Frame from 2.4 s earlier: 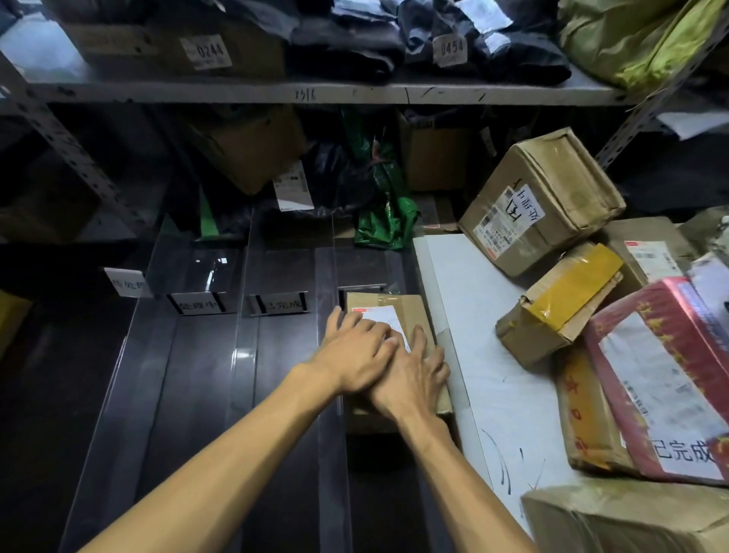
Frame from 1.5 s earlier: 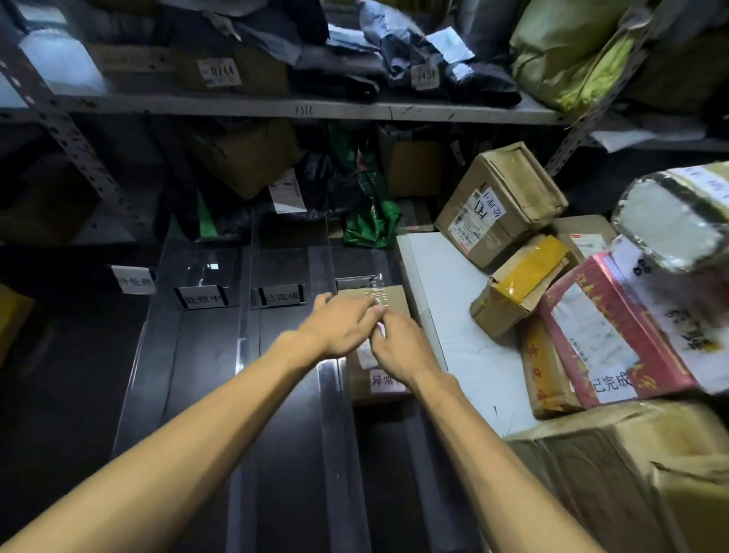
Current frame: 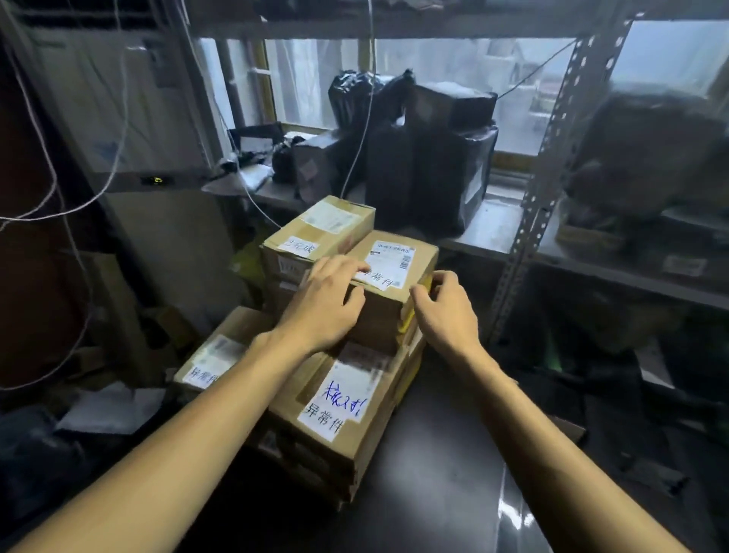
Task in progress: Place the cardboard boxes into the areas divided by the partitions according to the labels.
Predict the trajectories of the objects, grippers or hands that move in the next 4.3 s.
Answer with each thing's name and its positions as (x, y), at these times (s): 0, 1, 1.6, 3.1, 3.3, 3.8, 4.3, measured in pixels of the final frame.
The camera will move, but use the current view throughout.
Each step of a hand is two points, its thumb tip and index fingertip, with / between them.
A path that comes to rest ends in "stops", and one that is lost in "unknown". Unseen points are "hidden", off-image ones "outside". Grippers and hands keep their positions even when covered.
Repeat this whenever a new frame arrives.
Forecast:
wide cardboard box with barcode label and 异常件 tag: (387, 277) (449, 279) (714, 454) outside outside outside outside
left hand: (358, 287)/(368, 267) (436, 237)/(432, 252) (710, 420)/(656, 359) outside outside outside outside
right hand: (413, 281)/(428, 273) (467, 284)/(494, 272) outside outside outside outside outside

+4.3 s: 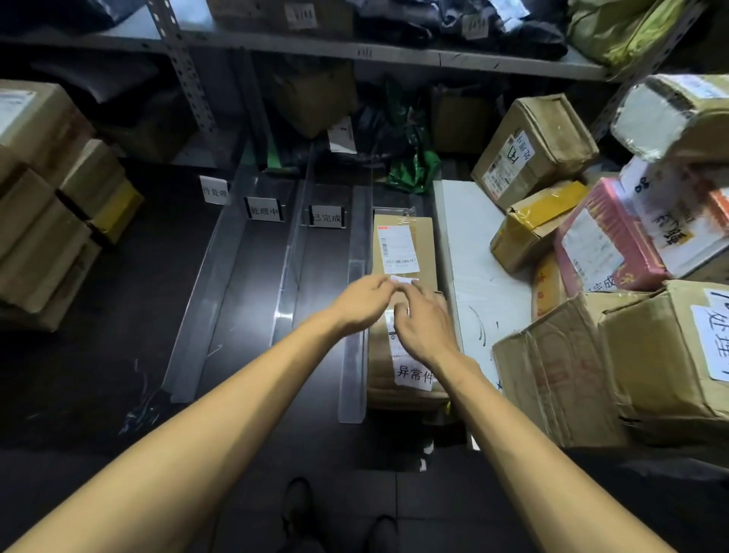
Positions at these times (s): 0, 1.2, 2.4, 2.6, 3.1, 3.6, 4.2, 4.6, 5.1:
narrow taped cardboard box with 已完成 tag: outside outside outside outside (58, 151) (260, 163) (333, 215) (329, 242) (321, 242)
left hand: (393, 281)/(400, 290) outside outside outside (30, 103)/(68, 128) (255, 141)/(267, 161) (314, 198)/(328, 179) (327, 239)/(337, 235) (318, 213)/(334, 208)
right hand: (400, 304)/(395, 283) outside outside outside (62, 144)/(54, 121) (203, 169)/(260, 129) (308, 217)/(332, 205) (316, 260)/(334, 233) (321, 228)/(327, 213)

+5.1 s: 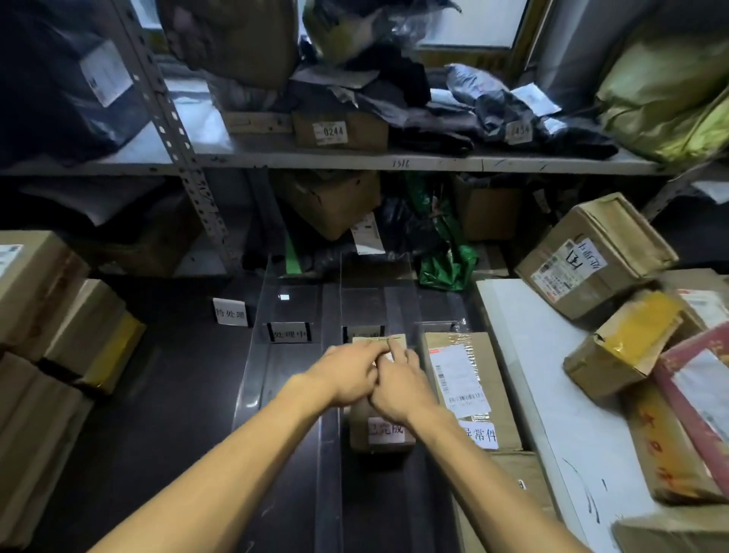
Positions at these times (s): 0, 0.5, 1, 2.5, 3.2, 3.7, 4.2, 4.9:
long taped cardboard box with 异常件 tag: outside outside outside outside (234, 439) (449, 366) (479, 339) (480, 383)
left hand: (374, 365)/(387, 348) (0, 313)/(42, 294) outside outside (116, 424)/(190, 432) (423, 333)/(439, 354) (464, 329)/(455, 335) (471, 370)/(465, 355)
right hand: (377, 381)/(376, 351) (30, 303)/(33, 318) outside outside (152, 510)/(235, 443) (465, 379)/(483, 356) (491, 348)/(518, 330) (497, 385)/(517, 355)

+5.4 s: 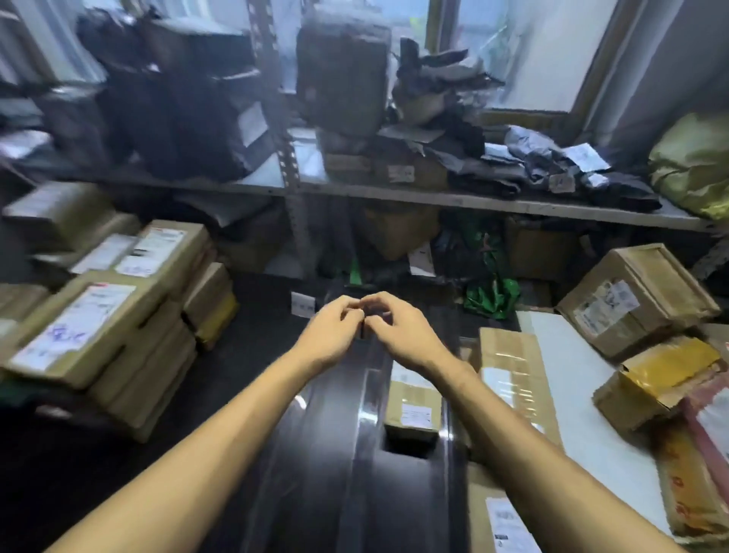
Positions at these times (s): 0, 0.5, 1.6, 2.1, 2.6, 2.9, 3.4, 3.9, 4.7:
cardboard box with X46 label and 处理中 tag: (163, 253) (163, 253) (163, 252) (190, 230) (210, 252) (256, 315) (327, 395) (365, 366) (406, 382)
left hand: (356, 315)/(369, 311) outside (113, 252)/(130, 250) (152, 213)/(171, 215) (166, 216)/(208, 240) (217, 268)/(250, 294) (308, 357)/(316, 375) (346, 345)/(347, 346) (386, 368)/(379, 365)
right hand: (367, 320)/(357, 307) (9, 291)/(25, 304) (153, 257)/(176, 260) (167, 233)/(188, 227) (152, 248)/(238, 240) (199, 307)/(286, 289) (273, 384)/(363, 360) (317, 367)/(386, 334) (372, 398)/(423, 345)

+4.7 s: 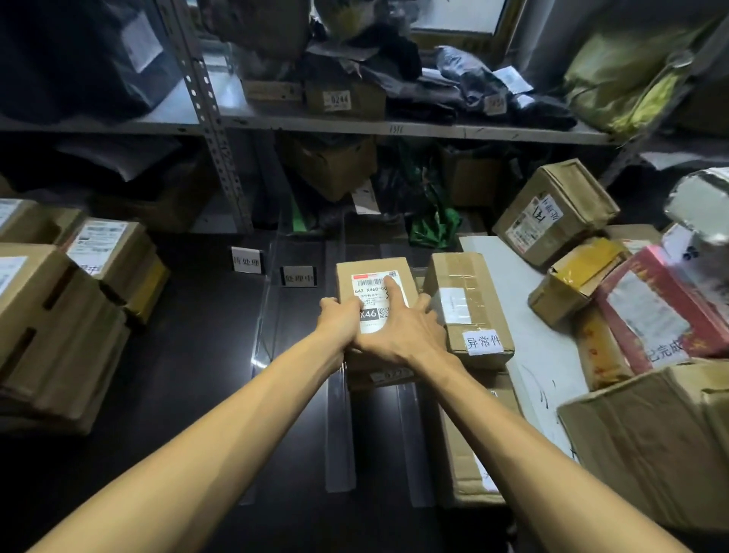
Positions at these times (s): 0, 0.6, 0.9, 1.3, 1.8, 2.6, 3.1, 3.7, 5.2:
cardboard box with X46 label and 处理中 tag: (378, 314) (300, 281) (299, 288) (297, 307) stops
left hand: (357, 303)/(348, 302) (278, 278)/(271, 277) (290, 279)/(277, 266) (283, 316)/(286, 292) (291, 311)/(292, 300) (267, 297)/(267, 287) (39, 294)/(73, 283) outside outside
right hand: (349, 332)/(391, 275) (273, 301)/(317, 255) (314, 280)/(324, 267) (306, 291)/(322, 287) (302, 293)/(320, 288) (269, 290)/(268, 296) (62, 262)/(75, 274) outside outside

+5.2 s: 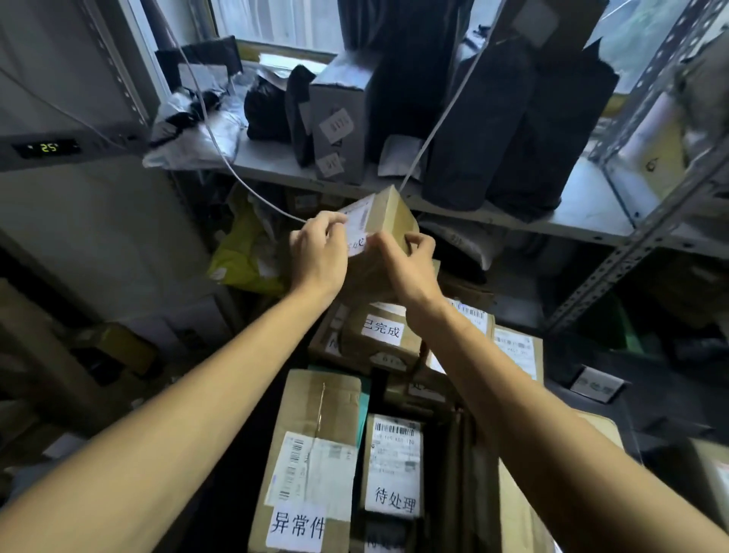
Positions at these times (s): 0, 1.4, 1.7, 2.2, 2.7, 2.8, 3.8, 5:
small cardboard box with 已完成 tag: (374, 237) outside outside outside outside outside outside hidden
left hand: (336, 223)/(353, 218) outside outside outside outside outside outside (531, 440)/(504, 396)
right hand: (369, 235)/(402, 232) outside outside outside outside outside outside (563, 436)/(578, 378)

